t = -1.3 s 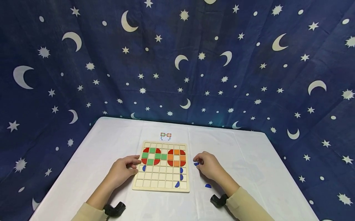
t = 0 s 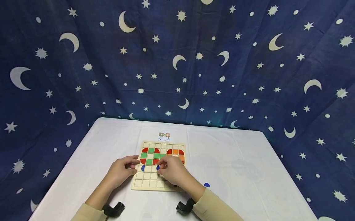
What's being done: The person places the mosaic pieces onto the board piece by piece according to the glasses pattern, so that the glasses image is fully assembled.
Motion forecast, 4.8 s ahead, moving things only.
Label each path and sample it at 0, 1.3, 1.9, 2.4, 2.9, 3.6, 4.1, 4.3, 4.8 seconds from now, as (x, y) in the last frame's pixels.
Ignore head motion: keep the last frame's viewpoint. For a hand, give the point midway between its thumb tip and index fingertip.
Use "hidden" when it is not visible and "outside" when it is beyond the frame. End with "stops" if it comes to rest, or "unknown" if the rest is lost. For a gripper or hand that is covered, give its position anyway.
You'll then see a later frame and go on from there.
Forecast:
blue semicircle mosaic piece: (158, 168) (142, 175) stops
blue semicircle mosaic piece: (207, 185) (207, 185) (207, 185) (207, 185) (207, 185) (201, 181) (199, 180) (197, 179) (169, 176)
right hand: (158, 171) (143, 177) (161, 178) (191, 180) (210, 190) (203, 183) (199, 183) (197, 182) (168, 179)

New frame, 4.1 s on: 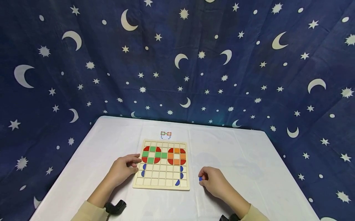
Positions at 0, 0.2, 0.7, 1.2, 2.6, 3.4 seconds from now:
blue semicircle mosaic piece: (200, 179) (198, 178) (170, 175) (145, 180) stops
right hand: (201, 182) (198, 181) (170, 178) (145, 184) (146, 184) (148, 184)

